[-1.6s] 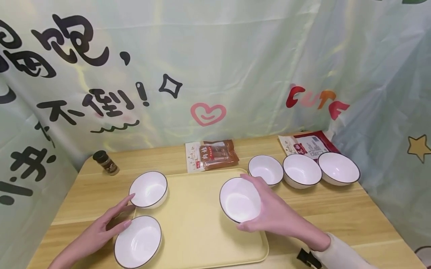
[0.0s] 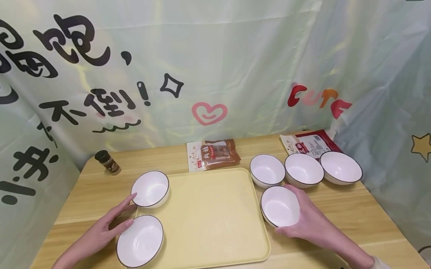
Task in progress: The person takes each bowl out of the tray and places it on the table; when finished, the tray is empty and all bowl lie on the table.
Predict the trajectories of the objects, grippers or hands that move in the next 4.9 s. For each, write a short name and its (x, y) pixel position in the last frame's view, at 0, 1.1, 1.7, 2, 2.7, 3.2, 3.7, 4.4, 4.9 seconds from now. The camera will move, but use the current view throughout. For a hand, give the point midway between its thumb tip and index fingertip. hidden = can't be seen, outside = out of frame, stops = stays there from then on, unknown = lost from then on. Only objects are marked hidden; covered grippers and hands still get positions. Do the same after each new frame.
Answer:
left hand: (136, 207) (137, 207) (129, 209) (130, 213) (127, 225) (133, 238) stops
right hand: (284, 208) (284, 203) (278, 180) (250, 168) (184, 169) (159, 178) (147, 186) (150, 190) (155, 185)

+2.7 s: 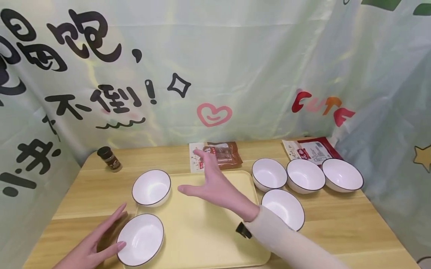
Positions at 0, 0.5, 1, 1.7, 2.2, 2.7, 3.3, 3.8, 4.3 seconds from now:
white bowl with black rim: (152, 188) (152, 188) (151, 188) (150, 188) (154, 185) (161, 180) (184, 172) (211, 171) (239, 172)
left hand: (128, 223) (134, 236) stops
right hand: (189, 169) (162, 176) (150, 185) (152, 188) (157, 184) (164, 180) (189, 171) (216, 170) (244, 171)

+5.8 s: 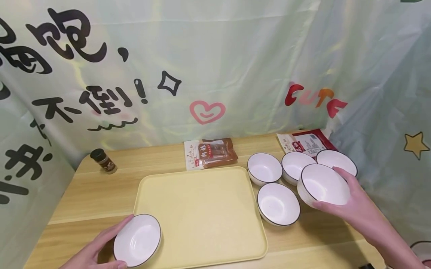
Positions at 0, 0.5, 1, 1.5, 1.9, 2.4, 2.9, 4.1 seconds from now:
white bowl with black rim: (324, 187) (326, 196) (321, 201) (321, 202) stops
left hand: (131, 239) (131, 240) (130, 240) (131, 240) (131, 240) (132, 239) (130, 240) (127, 229)
right hand: (330, 183) (333, 195) (330, 198) (328, 201) (327, 201) (328, 200) (333, 191) (277, 176)

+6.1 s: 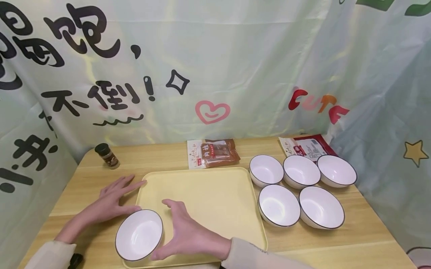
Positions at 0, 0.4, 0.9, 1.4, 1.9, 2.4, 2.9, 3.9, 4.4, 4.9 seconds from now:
white bowl with black rim: (139, 235) (139, 236) (138, 236) (138, 236) (141, 239) (157, 232) (177, 218) (250, 181) (295, 172) (329, 176)
right hand: (159, 227) (148, 236) (143, 236) (141, 237) (144, 242) (159, 235) (181, 220) (255, 181) (300, 169) (334, 173)

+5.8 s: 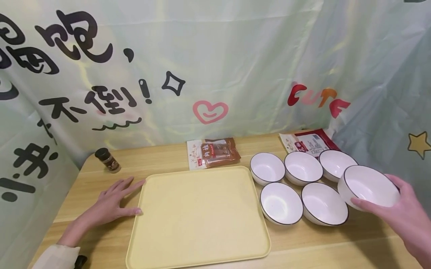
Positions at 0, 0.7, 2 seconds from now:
white bowl with black rim: (369, 188) (374, 200) (365, 201)
right hand: (377, 186) (383, 197) (374, 198)

